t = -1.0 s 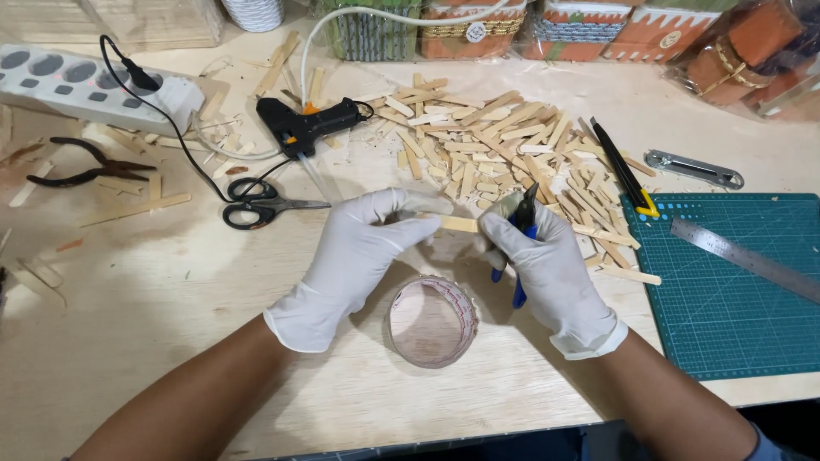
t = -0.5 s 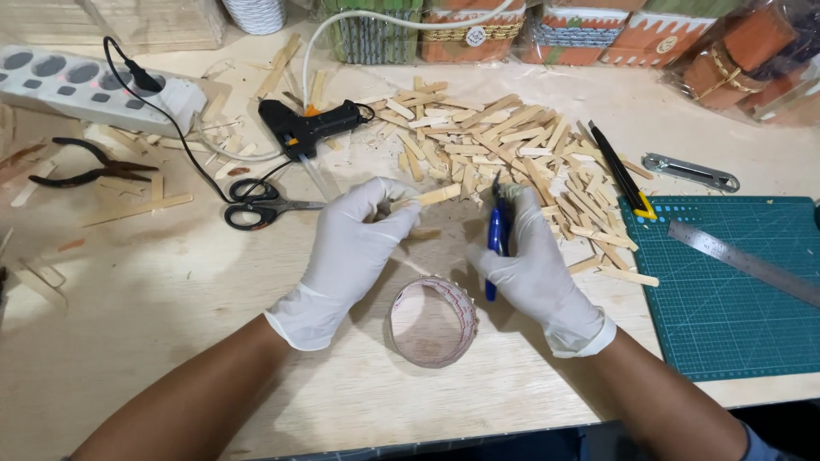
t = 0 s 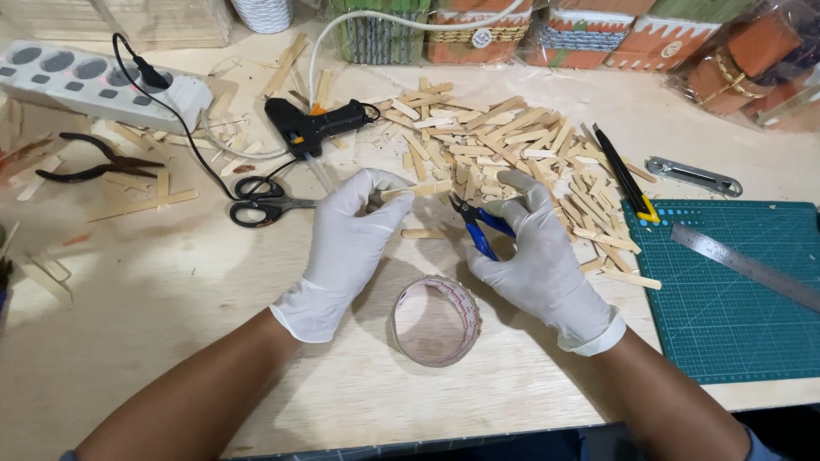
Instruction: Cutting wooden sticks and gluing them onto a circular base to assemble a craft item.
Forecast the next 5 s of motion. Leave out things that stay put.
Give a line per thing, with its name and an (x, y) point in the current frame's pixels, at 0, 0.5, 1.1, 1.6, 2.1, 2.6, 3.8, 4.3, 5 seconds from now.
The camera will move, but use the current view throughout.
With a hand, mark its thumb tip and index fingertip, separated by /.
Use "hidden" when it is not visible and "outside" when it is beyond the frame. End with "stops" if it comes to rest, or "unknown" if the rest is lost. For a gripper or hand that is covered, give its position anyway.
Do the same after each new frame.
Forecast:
blue-handled cutting pliers: (480, 224) (494, 227) (490, 246) (477, 241) (483, 240) (480, 242) (489, 254) (497, 255) (506, 260)
flat wooden craft stick: (418, 191) (415, 204) (403, 193) (419, 202) (442, 216) (439, 214) (444, 221) (453, 223) (460, 229)
left hand: (412, 196)/(408, 190) (416, 203)/(414, 192) (403, 196)/(395, 177) (425, 204)/(420, 199) (432, 222)/(426, 221) (429, 218)/(423, 218) (434, 230)/(425, 225) (442, 230)/(430, 228) (450, 237)/(443, 236)
right hand: (472, 248)/(484, 212) (479, 233)/(502, 198) (499, 291)/(524, 231) (497, 260)/(470, 265) (502, 249)/(477, 256) (499, 252)/(476, 261) (488, 265)/(483, 270) (498, 267)/(492, 278) (494, 264)/(493, 267)

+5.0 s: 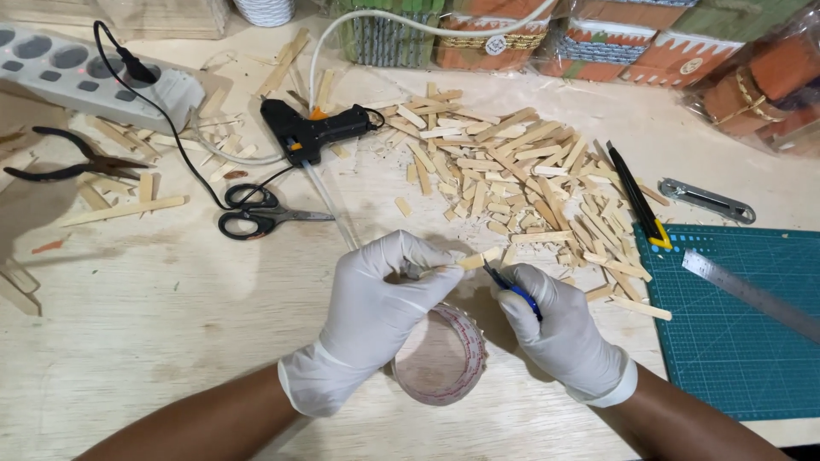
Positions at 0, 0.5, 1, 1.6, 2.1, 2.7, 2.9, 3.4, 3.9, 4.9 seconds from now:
blue-handled cutting pliers: (515, 291) (509, 287) (513, 283) (539, 261) (556, 286) (556, 263) (552, 261) (568, 307) (589, 215) (504, 305)
flat wooden craft stick: (470, 261) (454, 255) (457, 248) (472, 286) (476, 295) (490, 312) (486, 310) (459, 275) (432, 240) hidden
left hand: (460, 270)/(452, 269) (446, 261)/(449, 245) (445, 256)/(449, 245) (470, 286)/(487, 281) (472, 294)/(481, 297) (485, 309)/(502, 299) (478, 305)/(492, 300) (435, 291)/(462, 272) (428, 240)/(430, 227) (420, 227)/(426, 219)
right hand: (503, 295)/(501, 296) (493, 296)/(513, 270) (498, 294)/(509, 286) (500, 295)/(499, 273) (500, 294)/(519, 286) (505, 318)/(513, 287) (500, 319)/(511, 290) (534, 288)/(549, 287) (564, 216)/(570, 200) (489, 265)/(494, 255)

